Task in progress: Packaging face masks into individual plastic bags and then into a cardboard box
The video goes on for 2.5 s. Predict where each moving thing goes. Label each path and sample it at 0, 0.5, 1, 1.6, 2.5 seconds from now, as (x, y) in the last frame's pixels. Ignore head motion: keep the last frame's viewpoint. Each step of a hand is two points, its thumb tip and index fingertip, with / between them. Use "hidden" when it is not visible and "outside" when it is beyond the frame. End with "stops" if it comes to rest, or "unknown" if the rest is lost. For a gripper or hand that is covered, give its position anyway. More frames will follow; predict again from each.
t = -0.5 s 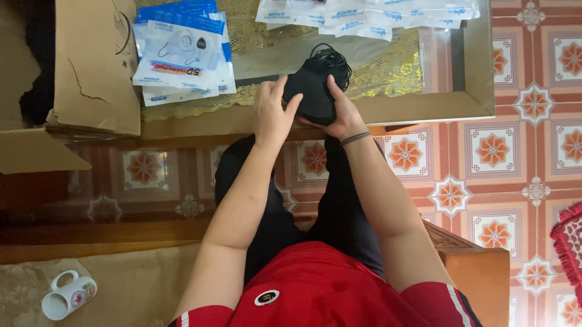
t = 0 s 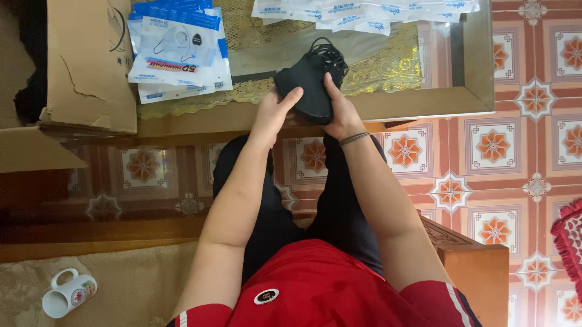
stack of black face masks: (311, 85) (310, 86) (316, 89) stops
single black face mask: hidden hidden hidden (304, 84) (282, 92)
left hand: (310, 83)/(279, 78) (314, 115)/(320, 93) (294, 89)/(276, 68) (283, 85)/(280, 81) (271, 83)/(267, 76)

